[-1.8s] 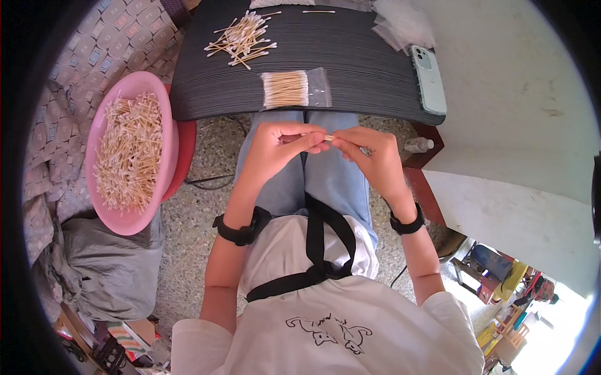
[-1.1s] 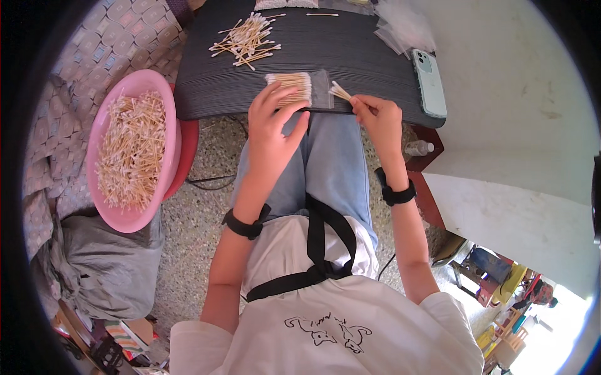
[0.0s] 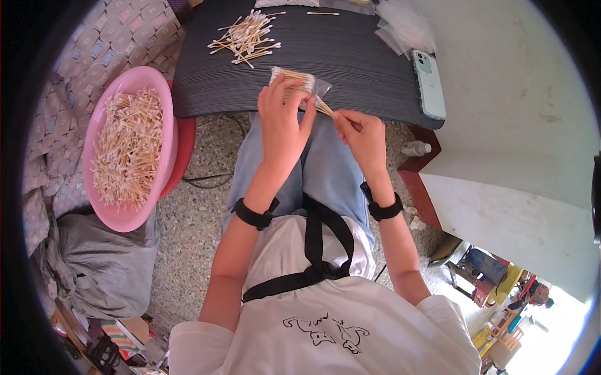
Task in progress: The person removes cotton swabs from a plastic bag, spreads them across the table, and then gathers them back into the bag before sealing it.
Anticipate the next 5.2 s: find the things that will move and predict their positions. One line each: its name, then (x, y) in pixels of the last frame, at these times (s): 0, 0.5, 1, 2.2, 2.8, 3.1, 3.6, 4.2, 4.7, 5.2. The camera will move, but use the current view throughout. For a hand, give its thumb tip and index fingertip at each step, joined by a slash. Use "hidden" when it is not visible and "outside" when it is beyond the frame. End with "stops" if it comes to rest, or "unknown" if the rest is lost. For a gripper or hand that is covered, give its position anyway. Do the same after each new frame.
clear zip bag of cotton swabs: (298, 85) (297, 87) (300, 89) (297, 88) (301, 89) (302, 87) (304, 87) (306, 85) stops
left hand: (312, 103)/(307, 98) (315, 106)/(314, 100) (317, 115)/(318, 106) (314, 109)/(313, 103) (271, 104)/(275, 80) (273, 107)/(275, 83) (299, 102)/(278, 79) (295, 104)/(290, 76) (297, 107)/(293, 80) (319, 106)/(305, 82)
right hand: (335, 115)/(333, 115) (335, 106)/(328, 110) (323, 104)/(320, 113) (323, 102)/(319, 95) (321, 101)/(317, 95) (319, 99)/(321, 94) (323, 98)/(320, 96) (328, 94)/(329, 87) (327, 95)/(336, 80) (326, 85)/(326, 68)

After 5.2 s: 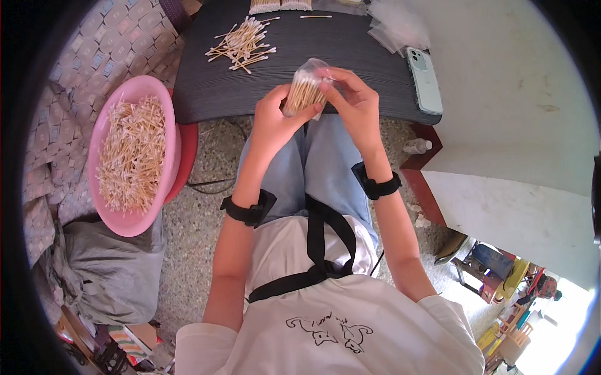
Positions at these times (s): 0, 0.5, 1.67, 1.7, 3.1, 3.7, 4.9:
clear zip bag of cotton swabs: (306, 90) (306, 77) (308, 83) (308, 84) (312, 92) (305, 99) (320, 82)
left hand: (317, 108)/(302, 85) (321, 86)/(310, 69) (302, 67)/(309, 66) (299, 66)/(308, 66) (322, 97)/(313, 80) (293, 90)/(308, 89) (315, 73)/(316, 71)
right hand: (321, 87)/(321, 69) (319, 67)/(314, 61) (321, 69)/(311, 63) (323, 69)/(312, 63) (320, 93)/(322, 85) (329, 102)/(323, 92) (334, 68)/(333, 76)

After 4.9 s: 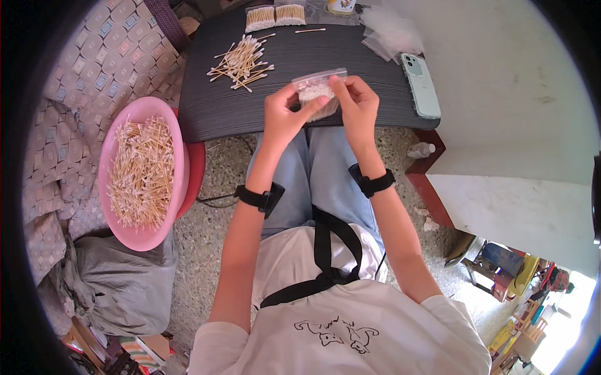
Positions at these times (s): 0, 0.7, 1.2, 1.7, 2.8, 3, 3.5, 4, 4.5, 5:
clear zip bag of cotton swabs: (318, 96) (304, 98) (303, 97) (298, 100) (298, 103) (297, 103) (306, 102) (309, 102) (305, 103) (304, 105)
single cotton swab: (310, 30) (310, 30) (312, 31) (322, 46) (329, 100) (329, 99) (341, 98) (344, 100) (329, 101) (323, 99)
left hand: (313, 87)/(314, 85) (317, 101)/(316, 90) (316, 110)/(288, 77) (304, 114)/(294, 86) (288, 100)/(294, 86) (289, 100)/(294, 89) (323, 111)/(313, 84) (327, 112)/(317, 85) (325, 112)/(313, 82) (288, 101)/(295, 85)
right hand: (331, 81)/(331, 89) (322, 92)/(321, 83) (322, 38)/(321, 28) (335, 50)/(336, 49) (347, 101)/(346, 101) (345, 100)/(343, 100) (358, 101)/(358, 100) (361, 103)/(360, 102) (348, 100)/(344, 99) (341, 96)/(338, 98)

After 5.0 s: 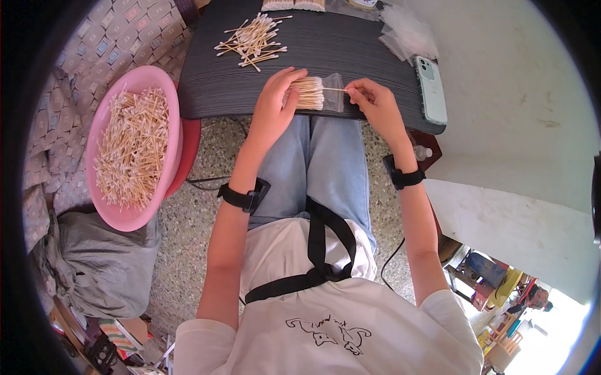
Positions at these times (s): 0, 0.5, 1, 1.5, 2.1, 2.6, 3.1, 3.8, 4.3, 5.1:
left hand: (296, 86)/(305, 71) (292, 83)/(304, 69) (292, 84)/(304, 72) (291, 95)/(303, 70) (291, 96)/(305, 73) (300, 103)/(305, 77) (299, 100)/(306, 76) (295, 89)/(304, 76) (308, 112)/(306, 75) unknown
right hand: (350, 89)/(347, 90) (349, 88)/(347, 88) (330, 95)/(328, 90) (321, 93)/(323, 96) (321, 96)/(320, 97) (325, 97)/(323, 94) (323, 92)/(325, 90) (322, 101)/(322, 97) (321, 110)/(323, 97) (319, 105)/(325, 97)

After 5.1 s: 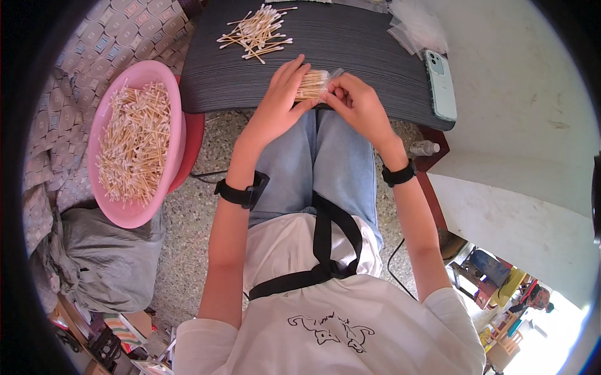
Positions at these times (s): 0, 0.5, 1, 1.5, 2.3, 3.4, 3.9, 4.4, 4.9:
right hand: (326, 98)/(332, 90) (327, 91)/(331, 88) (330, 88)/(333, 79) (336, 87)/(333, 80) (325, 86)/(332, 77) (326, 81)/(330, 85) (328, 86)/(333, 86) (328, 91)/(330, 85) (329, 84)/(330, 78)

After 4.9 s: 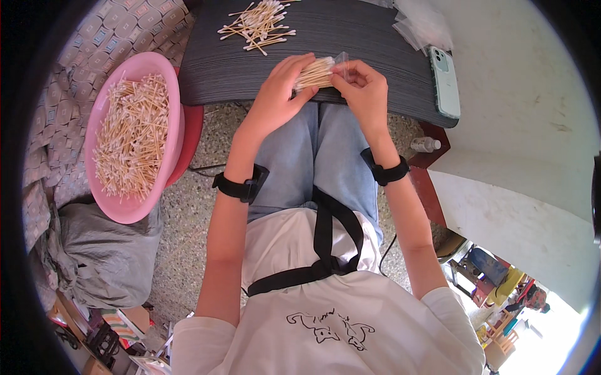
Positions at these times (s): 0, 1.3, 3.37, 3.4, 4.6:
clear zip bag of cotton swabs: (317, 73) (318, 69) (327, 86) (324, 85) (338, 101)
right hand: (332, 77)/(333, 71) (338, 61)/(338, 44) (363, 55)/(357, 48) (365, 55)/(359, 47) (350, 77)/(349, 72)

